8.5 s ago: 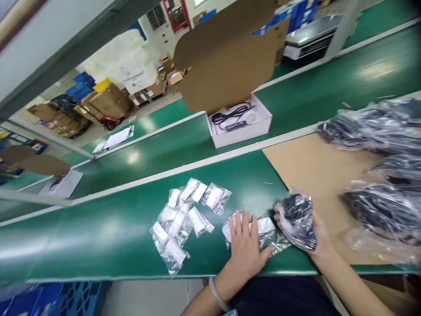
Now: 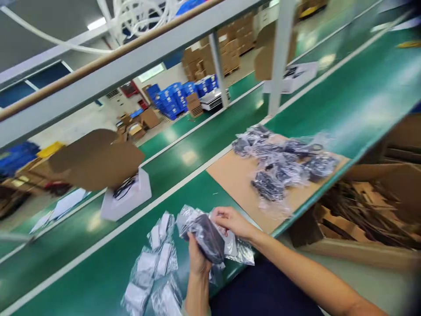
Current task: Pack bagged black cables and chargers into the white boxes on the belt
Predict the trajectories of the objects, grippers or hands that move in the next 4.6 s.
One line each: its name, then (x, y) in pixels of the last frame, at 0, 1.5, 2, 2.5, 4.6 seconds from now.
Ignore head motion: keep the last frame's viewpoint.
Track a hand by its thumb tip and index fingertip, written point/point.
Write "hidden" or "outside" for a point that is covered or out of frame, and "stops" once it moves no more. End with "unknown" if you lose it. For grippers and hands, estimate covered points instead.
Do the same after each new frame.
bagged black cable: (208, 238) (138, 180) (156, 175) (164, 161) (183, 141)
bagged white charger: (227, 240) (105, 173) (135, 157) (135, 157) hidden
left hand: (188, 230)/(202, 220) (152, 194)/(147, 189) unknown
right hand: (207, 221)/(211, 225) (154, 186)/(147, 181) (162, 181)/(160, 179) (160, 173)/(155, 171) (266, 204)/(261, 186)

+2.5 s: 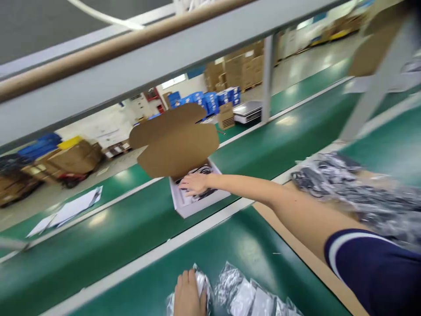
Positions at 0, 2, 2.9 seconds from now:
bagged black cable: (201, 190) (341, 209) (341, 209)
bagged black cable: hidden (392, 274) outside
right hand: (188, 201)/(181, 195) outside/(396, 277) unknown

